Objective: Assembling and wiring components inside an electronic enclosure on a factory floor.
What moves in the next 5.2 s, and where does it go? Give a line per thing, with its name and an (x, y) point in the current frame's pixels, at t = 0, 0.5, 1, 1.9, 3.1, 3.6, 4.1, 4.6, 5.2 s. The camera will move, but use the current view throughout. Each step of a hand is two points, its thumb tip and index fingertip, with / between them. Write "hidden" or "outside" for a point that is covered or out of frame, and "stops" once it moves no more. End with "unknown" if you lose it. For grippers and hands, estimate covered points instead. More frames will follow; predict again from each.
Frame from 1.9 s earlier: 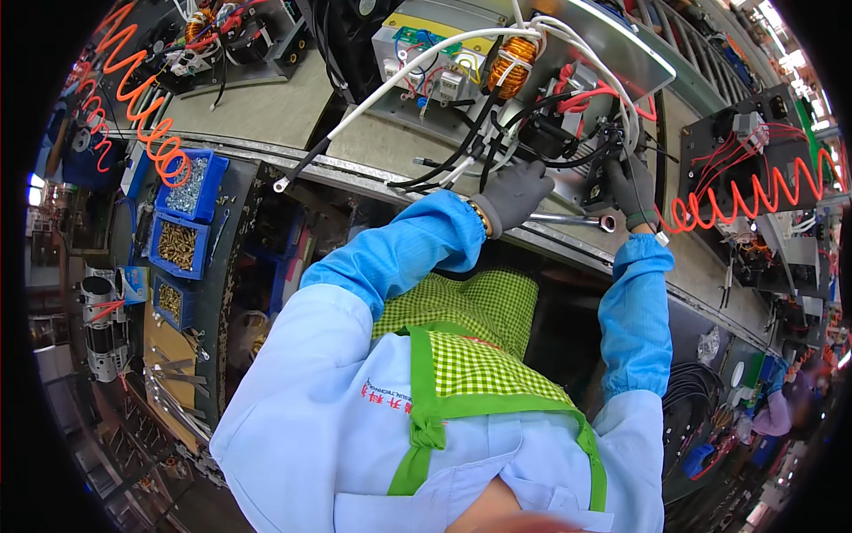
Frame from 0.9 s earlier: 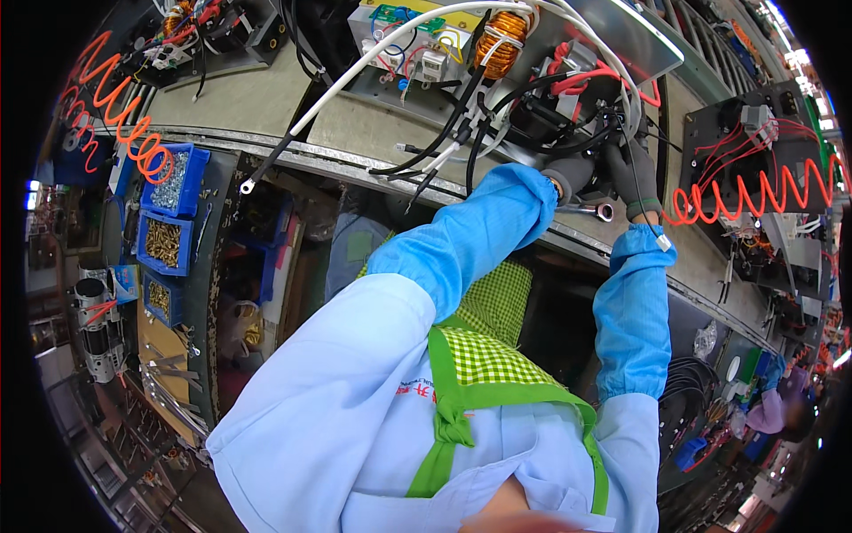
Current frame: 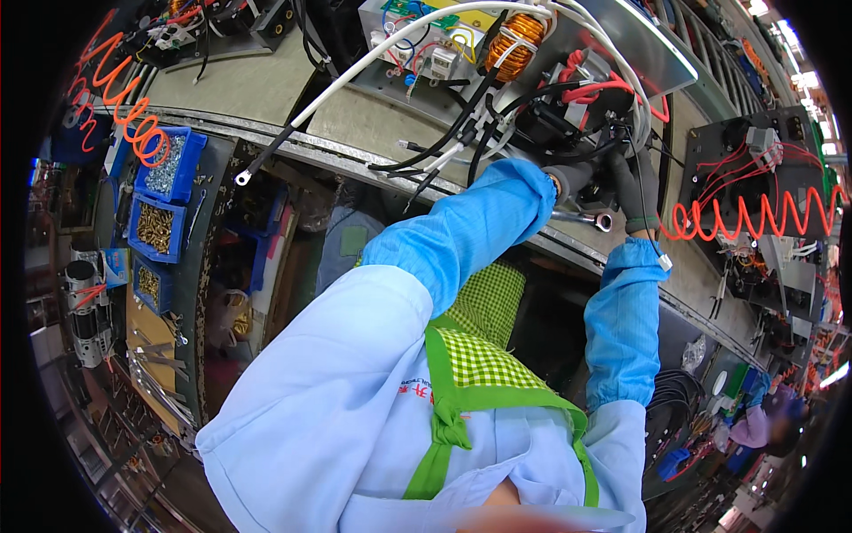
silver combination wrench: (572, 217) (572, 217) (572, 217) (572, 217) (572, 217) (572, 217) (572, 217) (559, 214) (531, 230)
left hand: (590, 156)/(586, 167) (592, 161)/(601, 164) (579, 168)/(577, 167) (578, 157)/(583, 151) (591, 168)/(587, 158) (583, 153)/(579, 151) (584, 151)/(581, 155) (538, 222)/(543, 211) (507, 252)/(511, 248)
right hand: (614, 149)/(622, 137) (614, 149)/(633, 147) (607, 141)/(630, 125) (591, 124)/(619, 102) (603, 150)/(629, 148) (598, 146)/(627, 141) (600, 146)/(628, 139) (606, 143)/(634, 136) (609, 138)/(634, 129)

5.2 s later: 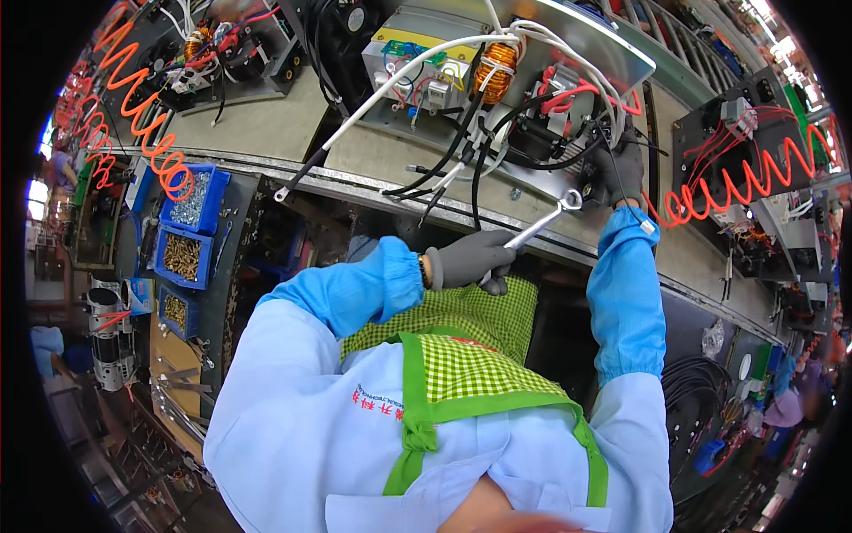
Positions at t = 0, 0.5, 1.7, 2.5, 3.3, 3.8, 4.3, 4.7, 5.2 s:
silver combination wrench: (531, 231) (587, 211) (569, 227) (567, 221) (583, 215) (585, 207) (587, 199) (578, 215) (501, 239)
left hand: (514, 257)/(518, 255) (599, 217)/(601, 214) (601, 270)/(599, 260) (582, 277)/(590, 224) (593, 261)/(603, 220) (624, 241)/(620, 228) (612, 240)/(599, 205) (583, 268)/(576, 204) (489, 268)/(492, 240)
right hand: (595, 146)/(617, 134) (592, 146)/(619, 133) (598, 136)/(621, 113) (596, 143)/(620, 120) (597, 134)/(612, 117) (595, 136)/(613, 116) (589, 138)/(600, 130) (589, 151)/(601, 139) (596, 147)/(598, 138)

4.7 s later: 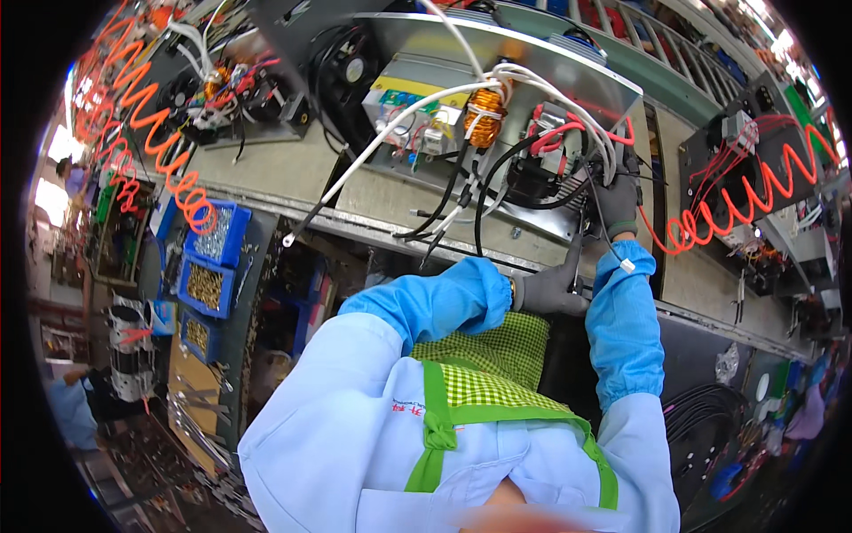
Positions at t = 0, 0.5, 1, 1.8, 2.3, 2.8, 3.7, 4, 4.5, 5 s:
silver combination wrench: (579, 248) (501, 276) (240, 292) stops
flat metal busbar strip: hidden hidden hidden (189, 416) (162, 406) (362, 311) (532, 207) (516, 194) (519, 193) (515, 186)
left hand: (585, 300)/(577, 238) (491, 304)/(494, 276) (247, 318)/(237, 304) (200, 422)/(195, 425) (181, 423)/(180, 424) (344, 327)/(349, 315) (525, 245)/(528, 238) (533, 259)/(537, 251) (553, 244)/(558, 231) (577, 223)/(574, 214)
right hand: (590, 182)/(602, 170) (598, 178)/(601, 168) (608, 173)/(609, 160) (616, 165)/(624, 151) (610, 168)/(617, 156) (511, 367)/(508, 335) (578, 236)/(584, 233) (558, 216)/(565, 212) (561, 203)/(564, 200) (560, 206)/(559, 199)

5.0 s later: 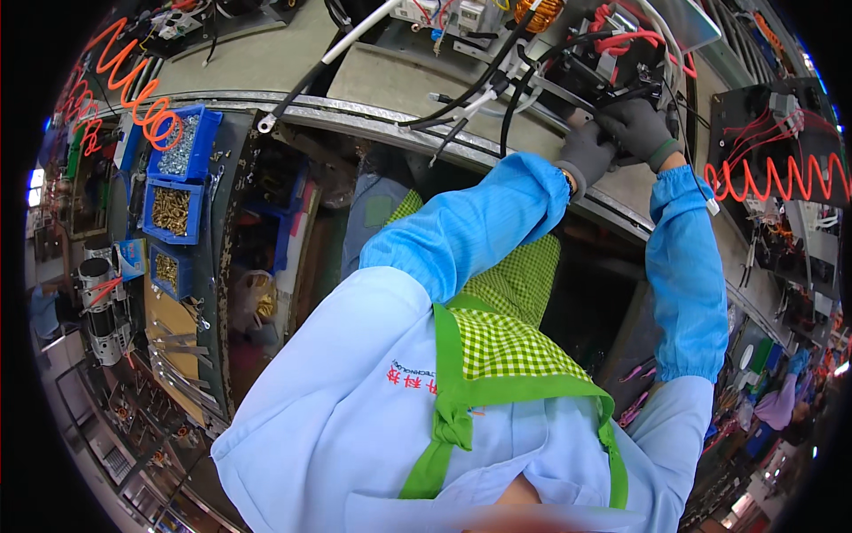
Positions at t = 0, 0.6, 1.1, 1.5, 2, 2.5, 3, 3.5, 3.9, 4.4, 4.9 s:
flat metal busbar strip: (552, 89) (551, 93) (560, 98) (580, 117) stops
left hand: (614, 143)/(610, 133) (623, 139)/(617, 134) (618, 162)/(628, 144) (628, 173)/(630, 144) (626, 172)/(636, 149) (627, 171)/(633, 153) (625, 184)/(624, 158) (163, 232)/(155, 229) (176, 253)/(170, 246) (167, 266)/(164, 262) (155, 278)/(152, 277)
right hand: (602, 121)/(599, 113) (603, 119)/(602, 115) (607, 123)/(605, 118) (638, 152)/(633, 127) (637, 150)/(632, 127) (636, 151)/(635, 128) (638, 148)/(638, 132) (639, 149)/(646, 122) (625, 150)/(631, 136) (667, 104)/(676, 97) (665, 153)/(674, 148)

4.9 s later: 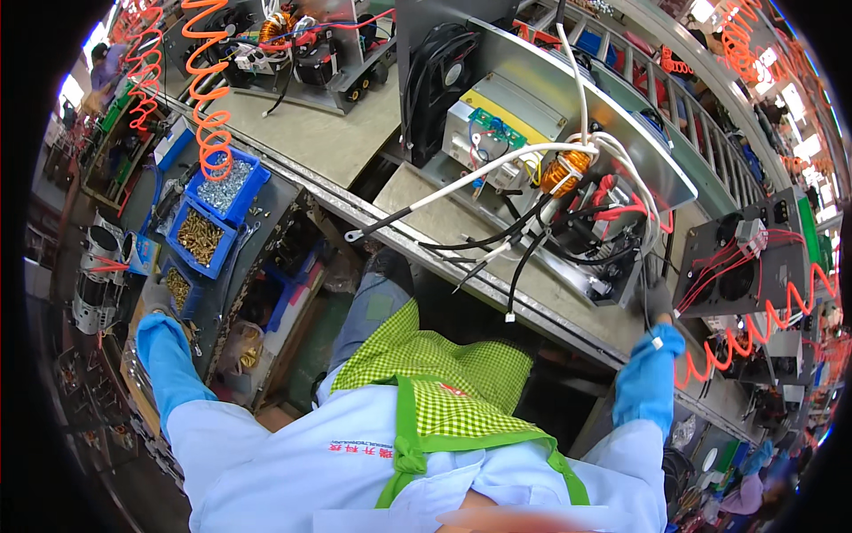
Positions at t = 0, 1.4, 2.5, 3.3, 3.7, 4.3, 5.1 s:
pneumatic screwdriver with orange coiled hose: (652, 273) (466, 358) (500, 331) (501, 321) (500, 312) (482, 303) (464, 295)
left hand: (160, 277)/(158, 274) (433, 235)/(446, 252) (502, 199)/(498, 193) (506, 200)/(496, 190) (504, 202)/(491, 194) (506, 192)/(499, 188) (467, 202)/(472, 192)
right hand: (640, 288)/(651, 283) (459, 408)/(465, 376) (488, 362)/(490, 345) (490, 347)/(494, 337) (488, 335)/(490, 325) (474, 314)/(472, 307) (461, 291)/(453, 294)

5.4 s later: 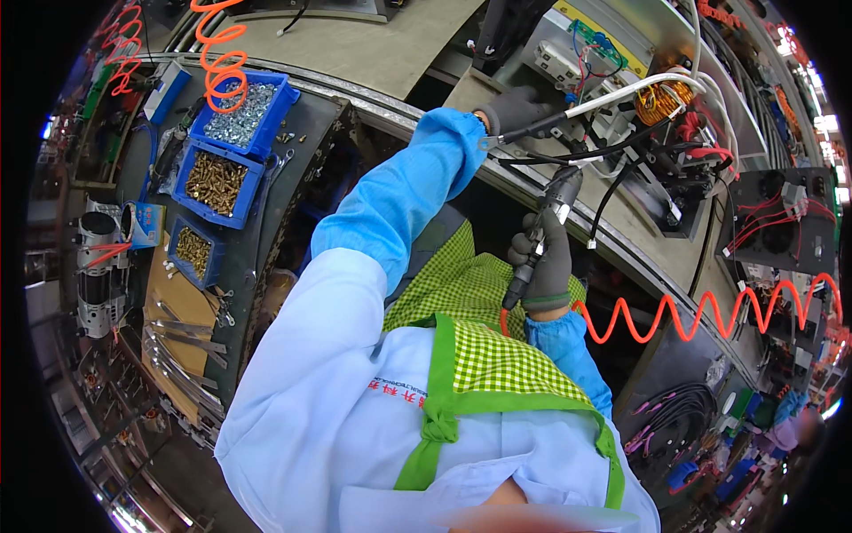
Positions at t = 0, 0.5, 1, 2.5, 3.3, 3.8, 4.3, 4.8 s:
pneumatic screwdriver with orange coiled hose: (550, 221) (543, 220) (548, 220) (568, 224) (527, 215) (589, 313) (696, 333) (690, 383)
left hand: (549, 110)/(548, 113) (568, 132)/(566, 125) (579, 129)/(568, 123) (568, 117)/(572, 120) (556, 134)/(552, 134) (525, 135)/(515, 130) (636, 241)/(655, 215) (611, 191)/(634, 158)
right hand: (553, 214)/(540, 218) (549, 209)/(538, 214) (554, 213)/(541, 217) (570, 226)/(550, 218) (538, 200)/(522, 210) (568, 351)/(574, 326) (679, 345)/(693, 335) (689, 383)/(697, 363)

